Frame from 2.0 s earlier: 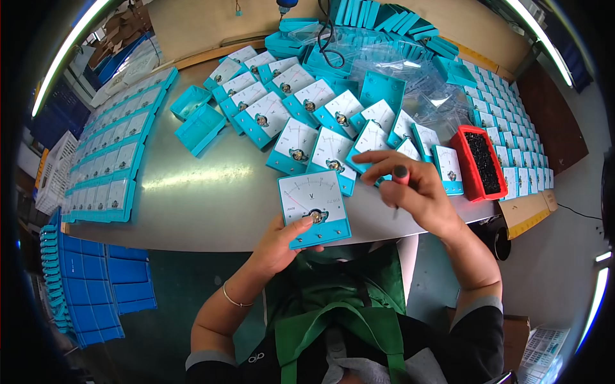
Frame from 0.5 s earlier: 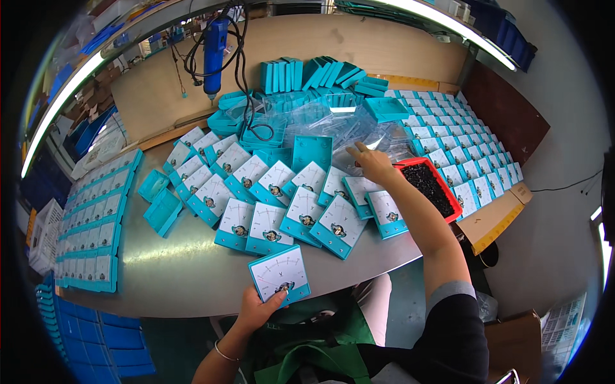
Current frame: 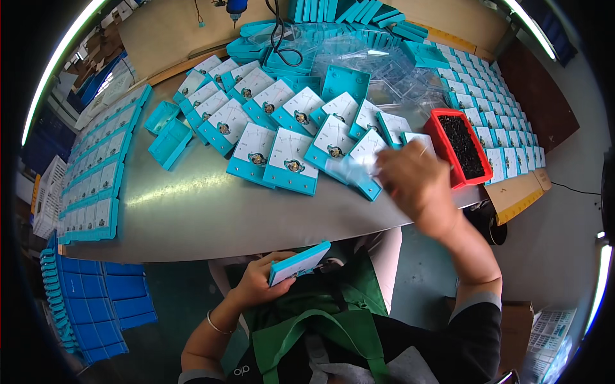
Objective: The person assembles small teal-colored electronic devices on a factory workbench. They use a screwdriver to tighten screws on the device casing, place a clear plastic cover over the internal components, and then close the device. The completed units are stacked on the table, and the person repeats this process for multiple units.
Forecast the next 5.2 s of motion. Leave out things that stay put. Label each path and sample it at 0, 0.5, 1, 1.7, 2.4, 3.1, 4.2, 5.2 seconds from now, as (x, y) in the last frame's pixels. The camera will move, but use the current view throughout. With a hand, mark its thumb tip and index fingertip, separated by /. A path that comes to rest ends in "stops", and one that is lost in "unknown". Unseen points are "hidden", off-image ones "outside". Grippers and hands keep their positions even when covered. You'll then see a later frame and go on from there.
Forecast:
teal voltmeter panel: (299, 263) (330, 265) (327, 258) (329, 259) (325, 259) (320, 269) (299, 250) (303, 234)
red-handled screwdriver: hidden hidden hidden (340, 237) (344, 213) (345, 216) (337, 243) (340, 224)
clear plastic cover: (352, 170) (323, 214) (323, 214) (323, 214) (323, 214) (323, 214) (299, 237) (303, 223)
left hand: (292, 278)/(293, 261) (307, 285)/(325, 260) (305, 277)/(320, 258) (309, 277)/(320, 260) (306, 279)/(318, 261) (297, 284)/(311, 266) (259, 243)/(289, 239) (296, 246)/(295, 222)
right hand: (386, 180)/(386, 171) (461, 155)/(461, 153) (471, 155)/(473, 154) (335, 239)/(334, 233) (326, 198)/(320, 187) (328, 210)/(322, 208) (324, 265)/(305, 243) (332, 204)/(326, 194)

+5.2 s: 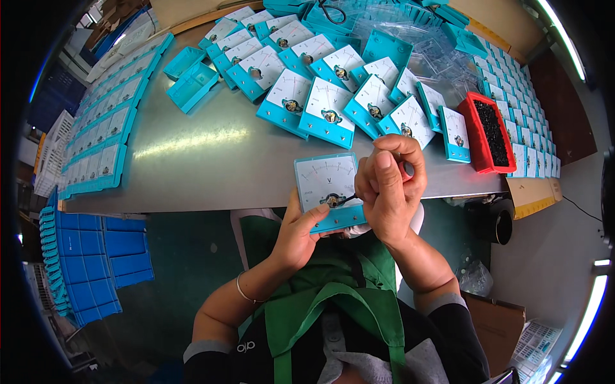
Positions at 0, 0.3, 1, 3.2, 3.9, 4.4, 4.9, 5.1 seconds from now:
teal voltmeter panel: (330, 193) (323, 193) (330, 213) (147, 238) (197, 244) (217, 252) (211, 244) (223, 235)
red-handled screwdriver: (386, 180) (376, 180) hidden (218, 105) hidden hidden (287, 214) (290, 229)
clear plastic cover: (328, 182) (323, 185) (331, 202) hidden (199, 226) (220, 227) (216, 231) (229, 231)
teal back casing: (192, 86) (192, 86) (192, 86) (196, 150) (247, 201) (265, 211) (255, 218) (253, 219)
left hand: (322, 204)/(322, 179) (323, 205)/(322, 178) (317, 229)/(312, 187) (149, 240)/(169, 193) (221, 234)/(201, 182) (246, 237)/(220, 182) (253, 246)/(222, 186) (287, 266)/(229, 198)
right hand: (381, 157)/(374, 146) (349, 171)/(344, 164) (336, 236)/(328, 228) (196, 132)/(203, 122) (265, 214)/(248, 172) (285, 233)/(268, 180) (278, 254)/(256, 189) (286, 268)/(256, 195)

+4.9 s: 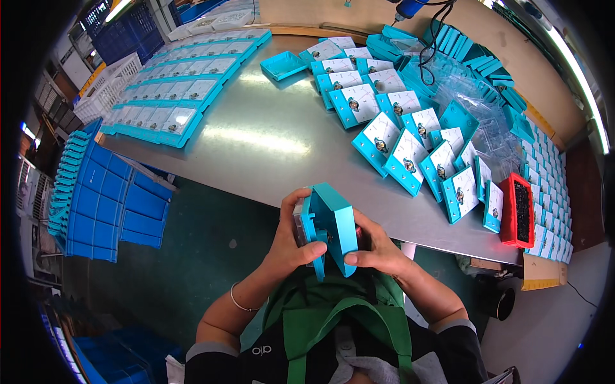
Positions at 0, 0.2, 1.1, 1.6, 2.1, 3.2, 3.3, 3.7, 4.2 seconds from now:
teal voltmeter panel: (311, 233) (319, 230) (321, 203) (243, 107) (248, 101) stops
red-handled screwdriver: (358, 232) (357, 245) (359, 217) (360, 203) (360, 207) (365, 210) (379, 207) (413, 209) (404, 224)
clear plastic cover: (299, 226) (313, 230) (319, 195) (277, 138) (246, 97) stops
teal back casing: (335, 227) (337, 226) (338, 224) (257, 116) hidden (260, 111) stops
teal back casing: (283, 65) (283, 65) (283, 65) (283, 65) (287, 79) (291, 124) stops
teal voltmeter panel: (321, 52) (321, 52) (321, 52) (321, 52) (321, 52) (296, 45) (282, 41) (343, 191) (353, 209)
left hand: (328, 249)/(307, 190) (345, 275)/(314, 201) (318, 235)/(324, 214) (256, 103)/(264, 80) (280, 108)/(284, 100) (287, 51)/(286, 51) (274, 55)/(274, 50) (336, 201)/(338, 189) (347, 220)/(354, 212)
right hand: (342, 263)/(334, 203) (340, 278)/(336, 208) (353, 188)/(338, 204) (343, 207)/(333, 198) (346, 211)/(334, 202) (356, 216)/(344, 213) (367, 207)/(354, 208) (414, 209)/(418, 200) (394, 223)/(407, 215)

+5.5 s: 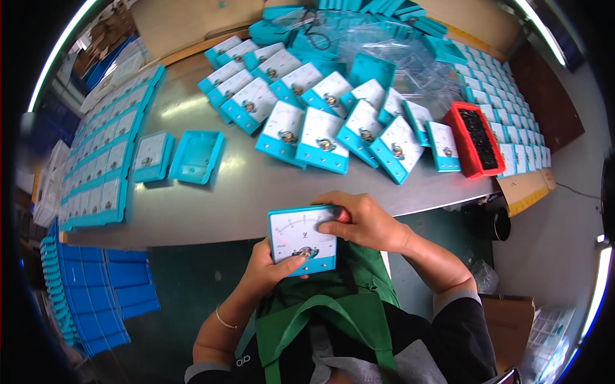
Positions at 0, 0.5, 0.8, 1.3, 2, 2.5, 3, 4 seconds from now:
red-handled screwdriver: (338, 214) (336, 206) (335, 202) (333, 194) (329, 219) hidden hidden (334, 220)
teal voltmeter panel: (303, 240) (302, 233) (302, 233) (304, 265) (305, 249) (335, 243) (347, 256) (329, 249)
clear plastic cover: hidden (422, 76) (425, 76) (295, 197) (307, 195) stops
left hand: (302, 258)/(303, 238) (301, 252)/(300, 233) (302, 253)/(301, 234) (296, 280)/(299, 267) (283, 260)/(295, 251) (311, 262)/(332, 243) (328, 270)/(346, 251) (313, 269)/(323, 252)
right hand: (327, 223)/(320, 197) (415, 92)/(410, 90) (430, 84)/(433, 84) (337, 201)/(321, 183) (349, 208)/(344, 200) (476, 147)/(479, 143) (484, 143)/(486, 138) (328, 223)/(326, 216)

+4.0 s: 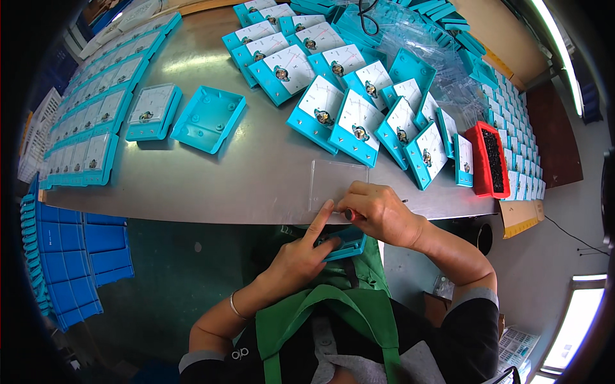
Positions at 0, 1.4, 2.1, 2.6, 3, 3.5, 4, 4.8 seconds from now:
red-handled screwdriver: (356, 214) (366, 208) (344, 185) (390, 193) (392, 211) (386, 199) (382, 195) (350, 211)
teal voltmeter panel: (342, 243) (347, 243) (345, 243) (344, 243) (344, 242) (338, 249) (286, 215) (294, 210)
clear plastic cover: (338, 186) (338, 186) (338, 186) (338, 186) (338, 186) (338, 186) (338, 186) (303, 193)
left hand: (319, 261)/(334, 244) (324, 261)/(336, 246) (322, 264)/(335, 247) (322, 261)/(335, 246) (321, 259)/(335, 245) (314, 263)/(323, 251) (284, 236)/(282, 217) (253, 204)/(286, 199)
right hand: (348, 216)/(349, 209) (350, 215)/(351, 209) (345, 210)/(342, 187) (381, 173)/(379, 167) (376, 196)/(379, 189) (358, 211)/(355, 215) (351, 199)/(346, 197) (333, 235)/(318, 196)

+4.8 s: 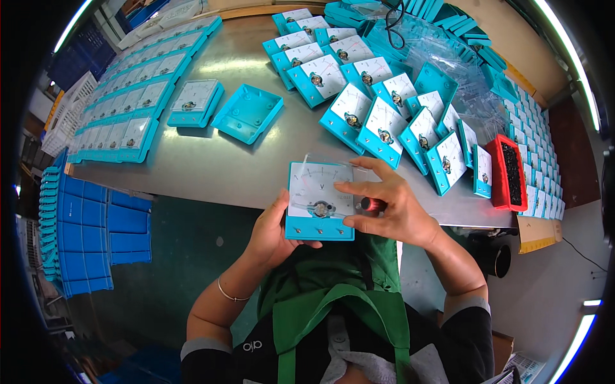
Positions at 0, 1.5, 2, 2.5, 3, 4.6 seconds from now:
red-handled screwdriver: (371, 204) hidden hidden (366, 219) (291, 153) (347, 212)
teal back casing: (247, 113) (247, 113) (247, 113) (247, 113) (248, 112) (322, 207)
teal voltmeter panel: (320, 202) (346, 222) (346, 225) (309, 205) (239, 227) (292, 221)
clear plastic cover: (330, 185) (347, 212) (348, 215) (309, 196) (220, 227) (277, 216)
left hand: (283, 192)/(313, 192) (334, 240)/(341, 216) (337, 243)/(344, 219) (301, 232)/(285, 187) (230, 240)/(213, 182) (303, 228)/(283, 170)
right hand: (354, 226)/(343, 189) (345, 241)/(340, 231) (342, 251)/(343, 242) (336, 231)/(339, 221) (252, 155)/(253, 143) (335, 229)/(317, 187)

